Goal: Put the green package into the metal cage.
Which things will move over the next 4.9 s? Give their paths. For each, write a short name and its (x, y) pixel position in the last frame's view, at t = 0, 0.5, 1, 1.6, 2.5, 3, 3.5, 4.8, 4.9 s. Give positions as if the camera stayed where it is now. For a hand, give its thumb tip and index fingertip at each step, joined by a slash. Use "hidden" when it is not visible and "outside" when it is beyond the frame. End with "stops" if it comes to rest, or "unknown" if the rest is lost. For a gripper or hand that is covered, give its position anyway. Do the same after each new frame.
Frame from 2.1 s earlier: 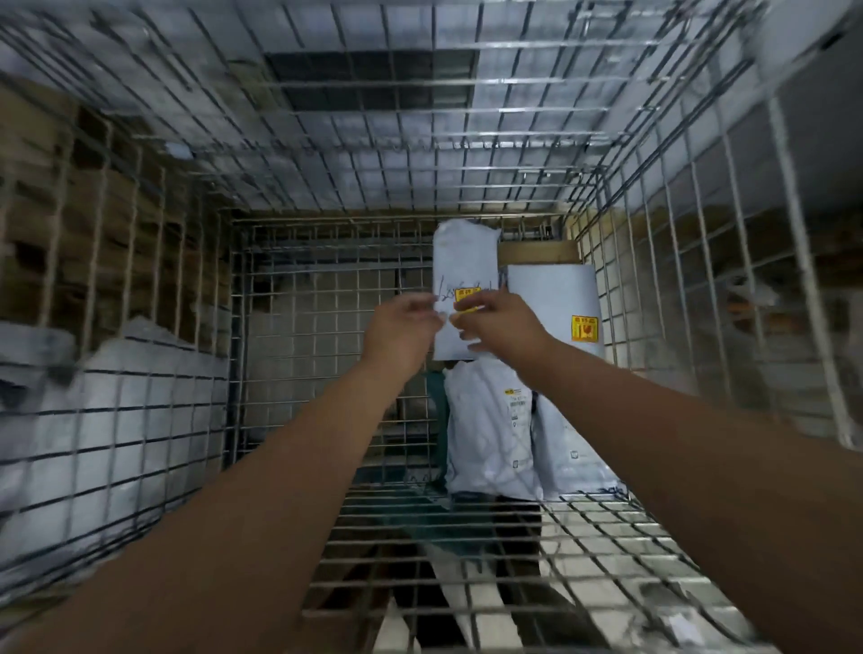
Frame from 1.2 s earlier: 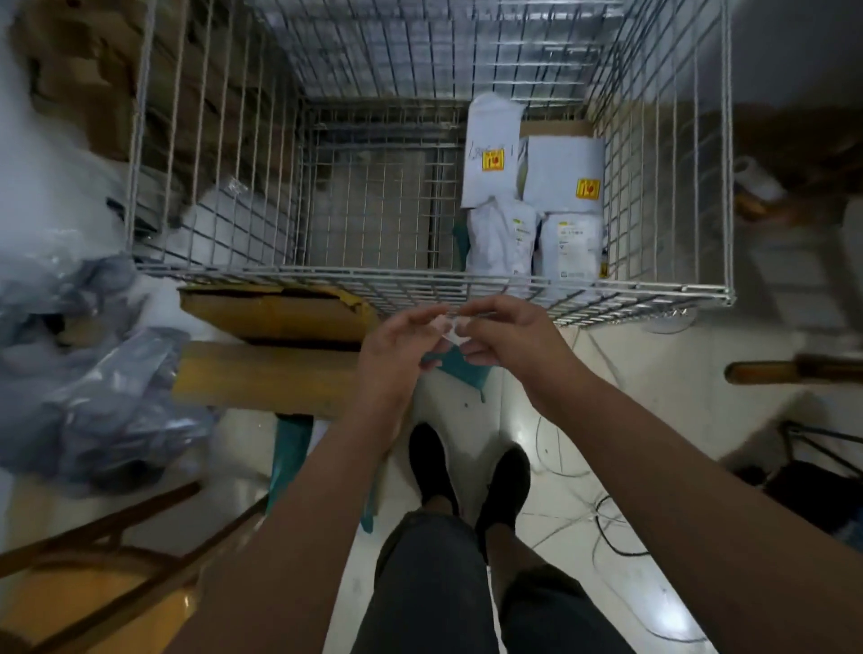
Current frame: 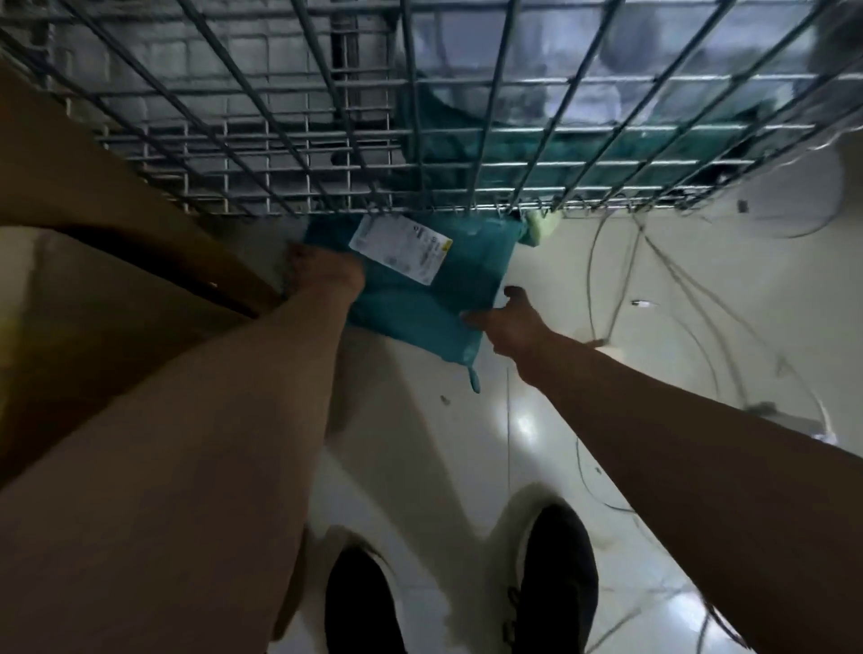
green plastic package: (411, 283) (488, 345) (547, 510) hidden hidden hidden outside outside outside
left hand: (343, 255)/(286, 246) (423, 347)/(376, 361) (354, 575)/(356, 522) unknown
right hand: (459, 312)/(499, 291) (528, 347)/(564, 345) (724, 526)/(783, 451) unknown

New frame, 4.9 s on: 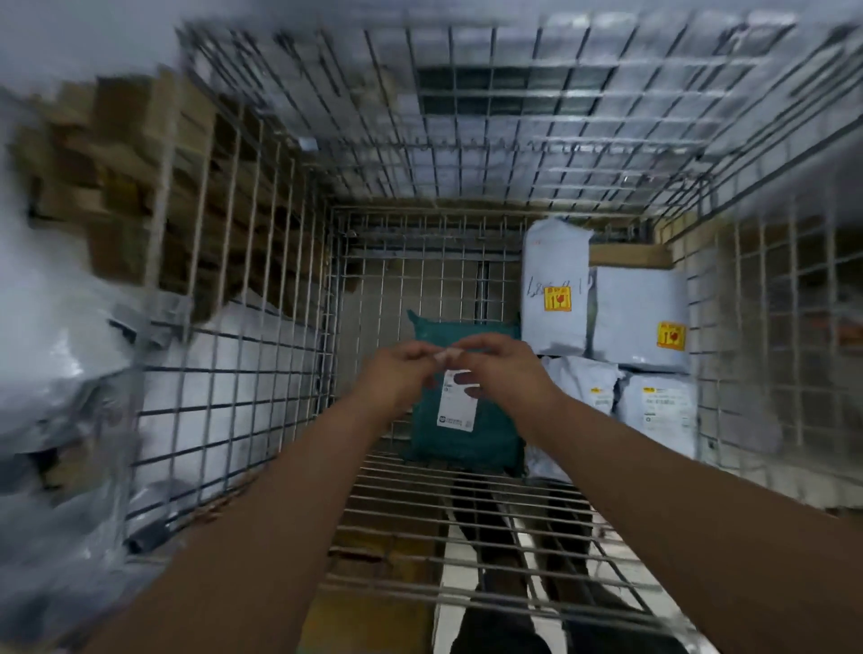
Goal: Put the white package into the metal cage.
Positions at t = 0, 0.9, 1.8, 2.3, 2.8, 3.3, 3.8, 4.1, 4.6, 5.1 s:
white plastic package: outside outside outside outside outside outside hidden hidden outside (532, 489)
left hand: (447, 354)/(449, 357) outside outside outside outside outside unknown
right hand: (444, 357)/(450, 352) outside outside outside outside outside unknown

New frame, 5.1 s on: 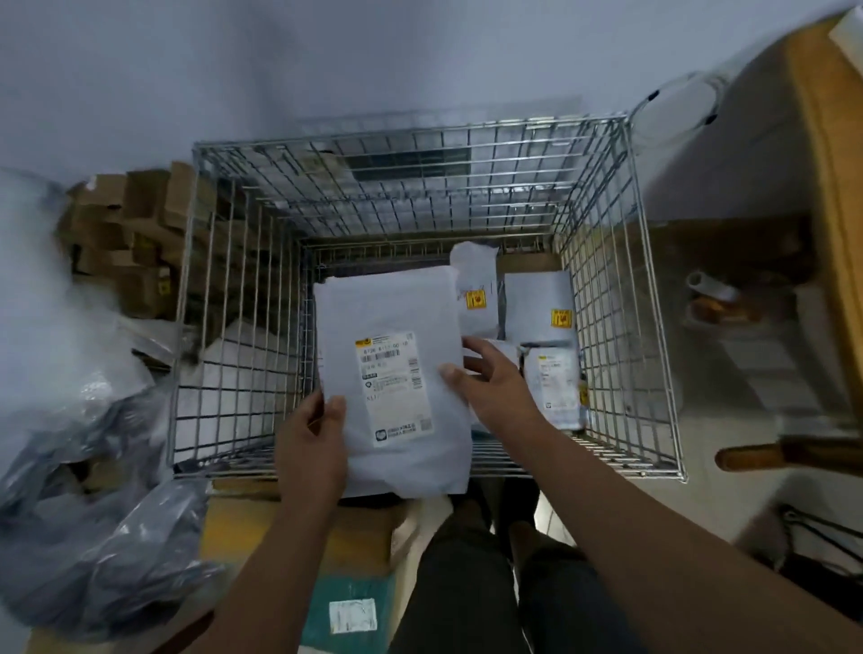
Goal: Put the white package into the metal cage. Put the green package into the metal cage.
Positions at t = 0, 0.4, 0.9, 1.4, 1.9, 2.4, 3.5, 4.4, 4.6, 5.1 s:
white plastic package: (394, 382) (476, 308) (528, 283) (534, 294) (533, 301) stops
left hand: (335, 397)/(340, 389) (432, 307)/(429, 304) (500, 287)/(498, 288) (508, 313)/(507, 305) (472, 263)/(474, 256) (388, 210)/(398, 198) outside outside outside (317, 646)/outside
right hand: (442, 368)/(456, 341) (511, 310)/(526, 289) (540, 276)/(565, 272) (542, 292)/(564, 284) (483, 254)/(493, 250) (424, 209)/(426, 200) outside/(239, 641) outside outside/(307, 652) (338, 596)/(349, 550)

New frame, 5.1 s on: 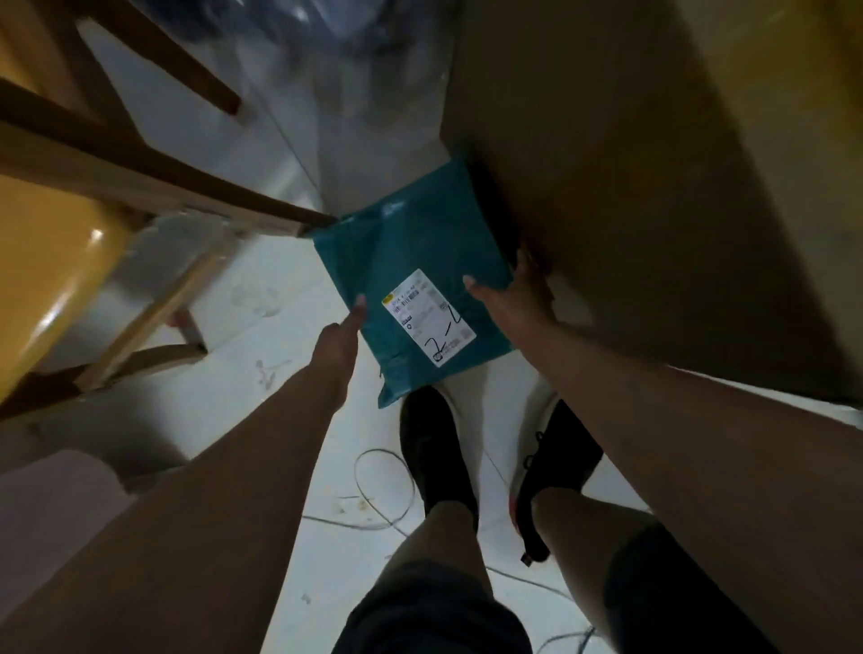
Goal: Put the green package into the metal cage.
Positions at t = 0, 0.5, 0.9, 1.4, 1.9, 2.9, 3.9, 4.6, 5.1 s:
green plastic package marked 2-4: (415, 281) (420, 283) (401, 344) hidden hidden hidden hidden outside outside
left hand: (366, 294)/(352, 327) (369, 304)/(375, 309) (165, 456)/(207, 385) unknown
right hand: (460, 277)/(517, 248) (449, 294)/(487, 271) (504, 445)/(618, 347) unknown

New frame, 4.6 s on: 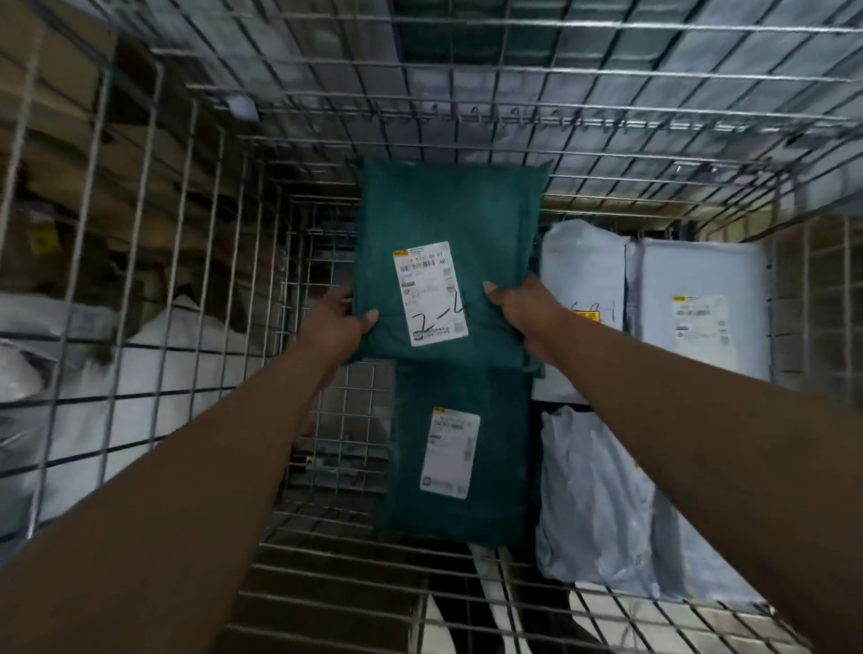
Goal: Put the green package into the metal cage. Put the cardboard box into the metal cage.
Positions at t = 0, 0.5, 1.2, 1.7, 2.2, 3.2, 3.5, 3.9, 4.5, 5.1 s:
green plastic package marked 2-4: (448, 266) (466, 273) (472, 283) (465, 278) stops
left hand: (376, 315)/(365, 294) (402, 322)/(393, 301) (420, 334)/(411, 310) (394, 324)/(395, 313) outside outside outside outside outside outside
right hand: (480, 278)/(497, 272) (475, 294)/(539, 275) (462, 324)/(493, 297) (410, 341)/(414, 344) outside outside outside outside/(324, 641) outside outside

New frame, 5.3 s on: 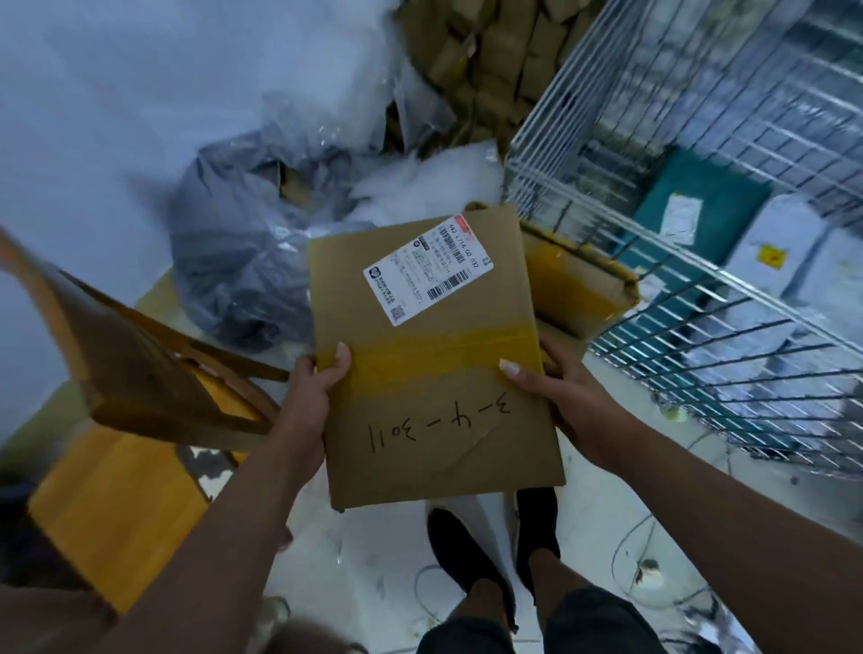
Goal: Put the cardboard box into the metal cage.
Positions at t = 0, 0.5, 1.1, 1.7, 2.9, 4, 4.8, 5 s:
flat cardboard box marked 3-4-3011: (431, 357) (662, 269) (808, 141) (745, 131) (641, 193) (666, 241) (662, 267) (664, 277)
left hand: (349, 342)/(341, 340) (553, 140)/(509, 120) (673, 73)/(620, 64) (623, 113)/(582, 133) (589, 188)/(555, 178) (626, 249)/(596, 257) (613, 289)/(579, 299) (612, 304)/(587, 310)
right hand: (502, 365)/(508, 329) (781, 273)/(740, 265) outside outside (720, 167)/(717, 183) (693, 197)/(698, 203) (666, 223)/(673, 211) (666, 233)/(673, 221)

